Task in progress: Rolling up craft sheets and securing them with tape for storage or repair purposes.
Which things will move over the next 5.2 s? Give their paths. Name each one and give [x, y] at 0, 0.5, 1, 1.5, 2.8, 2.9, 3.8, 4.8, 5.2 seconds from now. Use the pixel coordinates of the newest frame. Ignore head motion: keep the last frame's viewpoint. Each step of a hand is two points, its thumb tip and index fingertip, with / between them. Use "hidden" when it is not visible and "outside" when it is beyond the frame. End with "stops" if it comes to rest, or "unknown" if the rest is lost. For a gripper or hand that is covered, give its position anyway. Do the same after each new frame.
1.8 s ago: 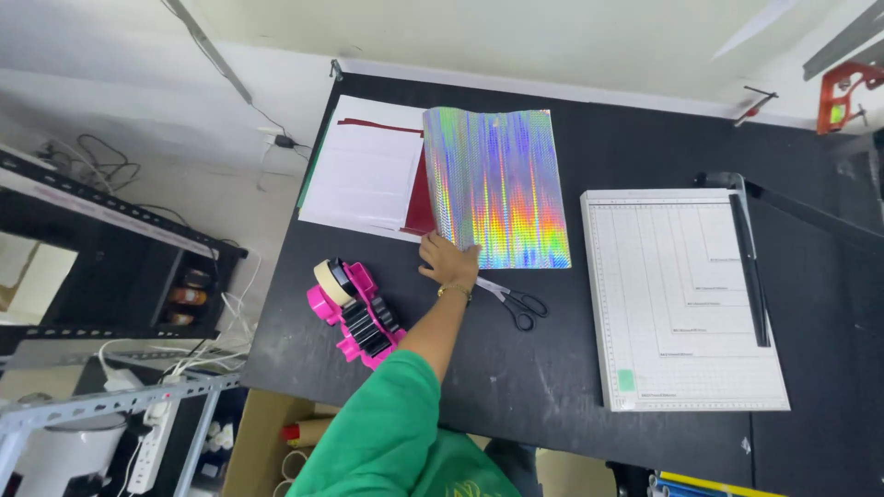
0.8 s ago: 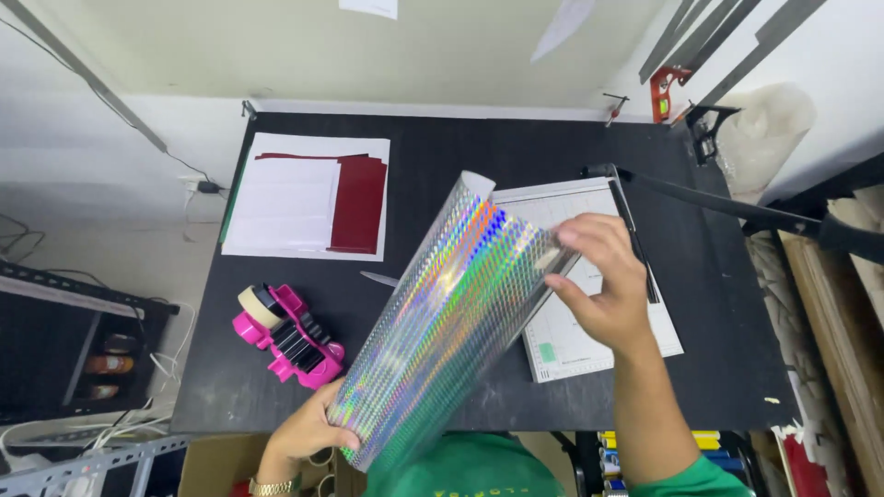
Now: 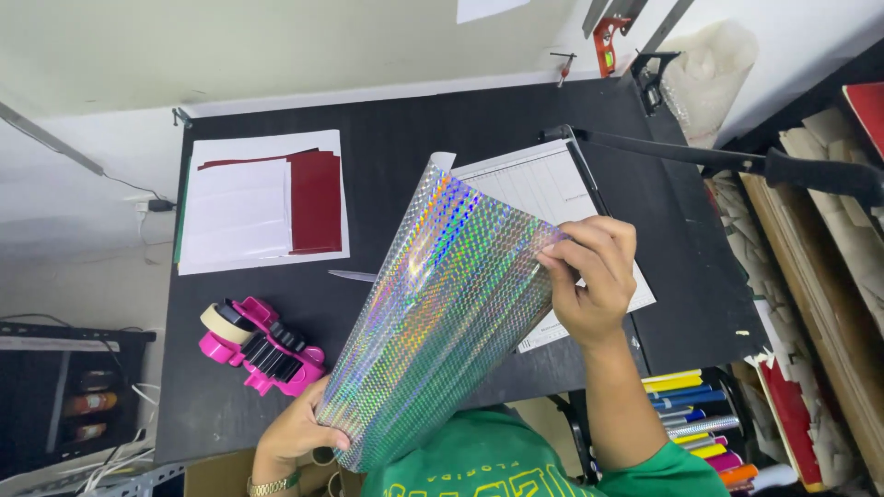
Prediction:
holographic silver sheet: [431, 311] [452, 312] [445, 334] [444, 362] [429, 353] [419, 343] [431, 397] [441, 419] [444, 429]
small scrap of old tape: [547, 248] [712, 220] hidden hidden hidden hidden hidden hidden hidden
left hand: [349, 443]/[362, 380] [368, 444]/[380, 384] [383, 452]/[390, 394] [400, 483]/[393, 418] [403, 399]/[402, 364] [403, 402]/[399, 379] [412, 442]/[407, 419] [430, 422]/[434, 424] [438, 423]/[441, 428]
right hand: [542, 251]/[550, 249] [726, 221]/[714, 224] [771, 293]/[763, 278] [687, 317]/[703, 330] [479, 359]/[482, 341] [482, 390]/[476, 367] [458, 433]/[462, 407] [452, 451]/[460, 431] [453, 452]/[463, 433]

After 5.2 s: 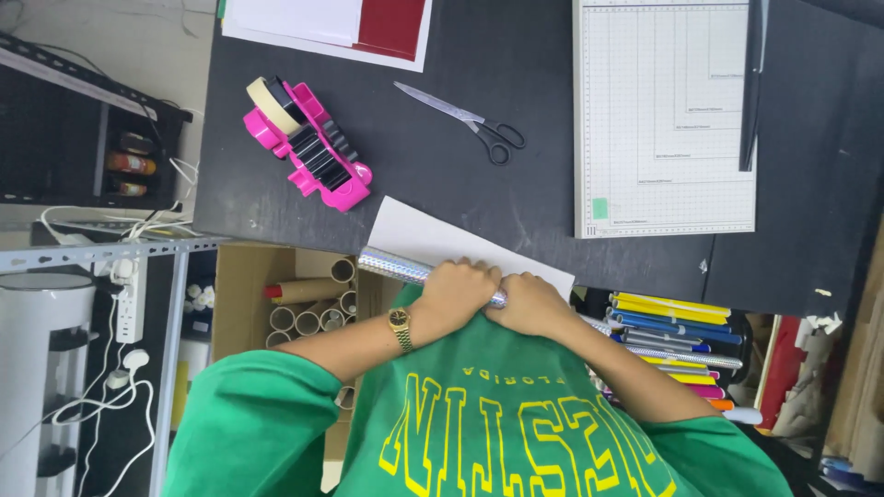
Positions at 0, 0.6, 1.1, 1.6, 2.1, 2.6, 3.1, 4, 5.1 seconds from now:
holographic silver sheet: [486, 286] [486, 281] [486, 279] [491, 261] [490, 247] [493, 240] [473, 227] [518, 179] [323, 35]
left hand: [483, 278]/[484, 284] [474, 281]/[469, 290] [476, 281]/[473, 282] [477, 244]/[479, 251] [471, 257]/[472, 254] [479, 241]/[478, 234] [490, 220]/[486, 227] [556, 180]/[525, 196] outside
right hand: [490, 308]/[502, 296] [497, 289]/[503, 272] [493, 296]/[499, 271] [498, 272]/[508, 255] [505, 256]/[511, 240] [511, 248]/[519, 250] [483, 264]/[496, 268] [463, 175]/[480, 157] [610, 239]/[587, 182]

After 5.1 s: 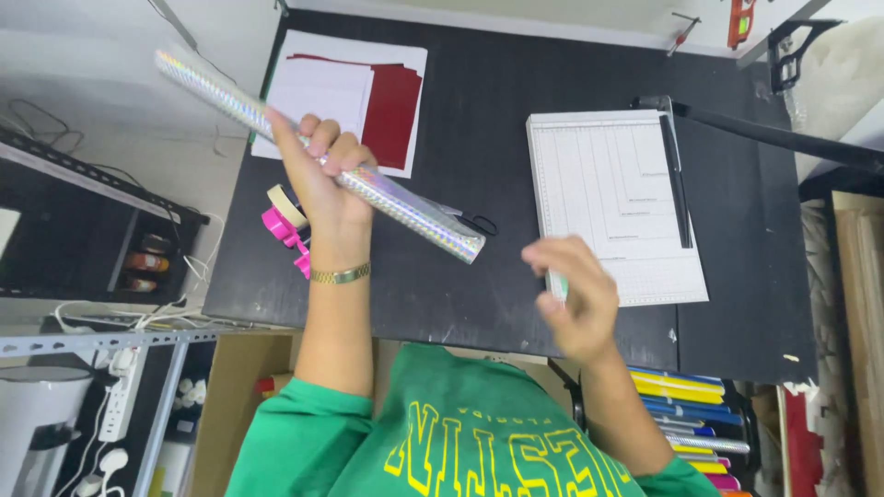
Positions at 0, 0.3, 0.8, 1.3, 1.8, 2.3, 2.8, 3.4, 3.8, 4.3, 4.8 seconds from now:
holographic silver sheet: [329, 160] [333, 178] [318, 183] [336, 185] [343, 206] [261, 263] [298, 361] [287, 410] [255, 407] [248, 374] [245, 298]
piece of masking tape: hidden hidden hidden hidden hidden hidden hidden hidden hidden [346, 256] [320, 290]
left hand: [269, 116]/[307, 137] [272, 134]/[312, 152] [249, 159]/[321, 178] [313, 170]/[368, 205] [339, 189]/[332, 182] [198, 241]/[243, 242] outside [294, 413]/[316, 408] [263, 400]/[277, 417] [258, 373]/[264, 382] [272, 313]/[268, 311]
right hand: [540, 291]/[522, 252] [477, 286]/[479, 278] [449, 353]/[439, 287] [519, 273]/[508, 254] [414, 296]/[430, 282] [351, 344]/[377, 342] [417, 317]/[409, 316] [344, 337]/[331, 298] [344, 225]/[339, 211] [365, 217]/[363, 215] [320, 291]/[317, 287]

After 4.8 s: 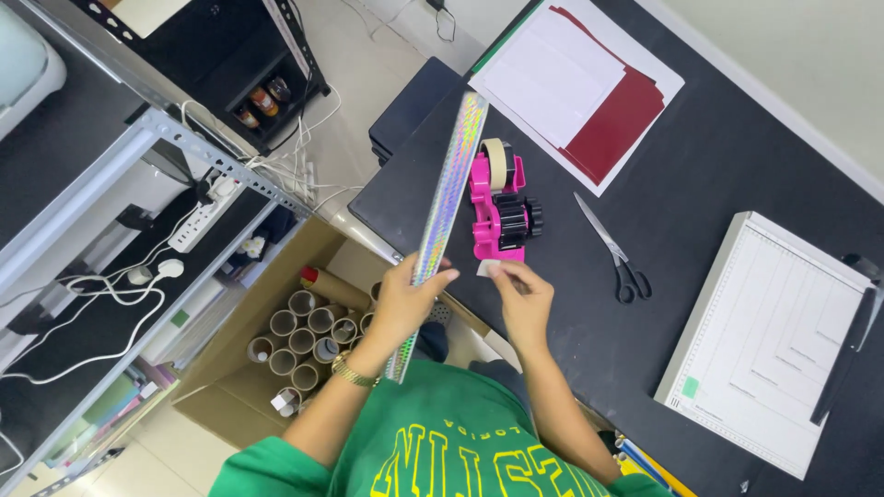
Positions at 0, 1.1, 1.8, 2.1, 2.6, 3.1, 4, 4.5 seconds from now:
holographic silver sheet: [435, 242] [621, 327] [682, 337] [677, 302] [708, 329] [714, 329] [708, 331] [718, 361]
piece of masking tape: [489, 268] [606, 357] [676, 384] [658, 350] hidden hidden hidden hidden
narrow strip of masking tape: hidden hidden hidden [666, 418] [709, 381] [699, 380] [696, 377] hidden
left hand: [455, 273]/[446, 266] [614, 354]/[595, 351] [678, 377]/[670, 374] [675, 340]/[663, 339] [697, 377]/[698, 370] [711, 383]/[706, 374] [688, 372]/[683, 365] [693, 399]/[691, 389]
right hand: [487, 269]/[490, 265] [607, 355]/[614, 347] [693, 385]/[695, 385] [664, 423]/[666, 421] [703, 382]/[716, 385] [688, 376]/[709, 383] [697, 373]/[702, 374] [691, 395]/[710, 358]

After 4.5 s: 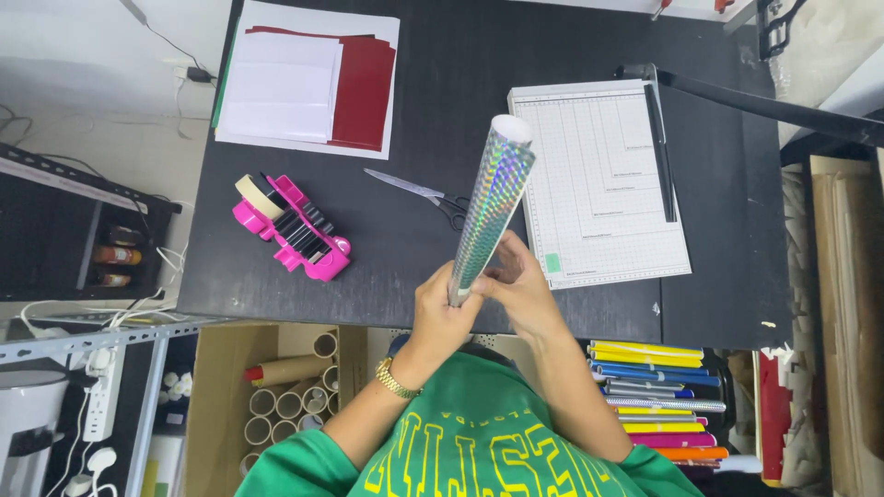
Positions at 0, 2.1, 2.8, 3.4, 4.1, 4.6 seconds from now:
small white sheet: [283, 86] [283, 86] [283, 86] [283, 86] [251, 41] [330, 117]
piece of masking tape: hidden hidden [461, 258] [449, 245] [422, 210] [335, 181]
left hand: [485, 284]/[478, 277] [614, 335]/[613, 334] [423, 219]/[427, 204] [312, 140]/[288, 70] [245, 61]/[231, 42] [269, 149]/[300, 130]
right hand: [462, 286]/[475, 243] [677, 384]/[682, 383] [469, 260]/[467, 265] [440, 261]/[448, 251] [408, 237]/[425, 213] [342, 190]/[335, 167]

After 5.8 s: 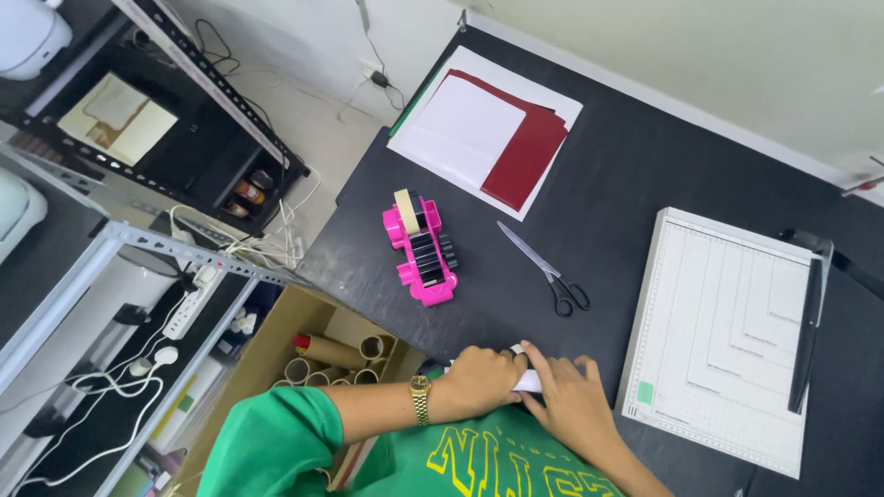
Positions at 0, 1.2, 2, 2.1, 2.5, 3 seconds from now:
small white sheet: [522, 378] [514, 387] [523, 406] stops
left hand: [520, 397]/[517, 358] [522, 382]/[522, 383] [501, 416]/[510, 387] [501, 420]/[509, 395] [504, 417]/[518, 388] [509, 425]/[513, 402]
right hand: [520, 392]/[526, 343] [521, 411]/[528, 340] [522, 429]/[525, 345] stops

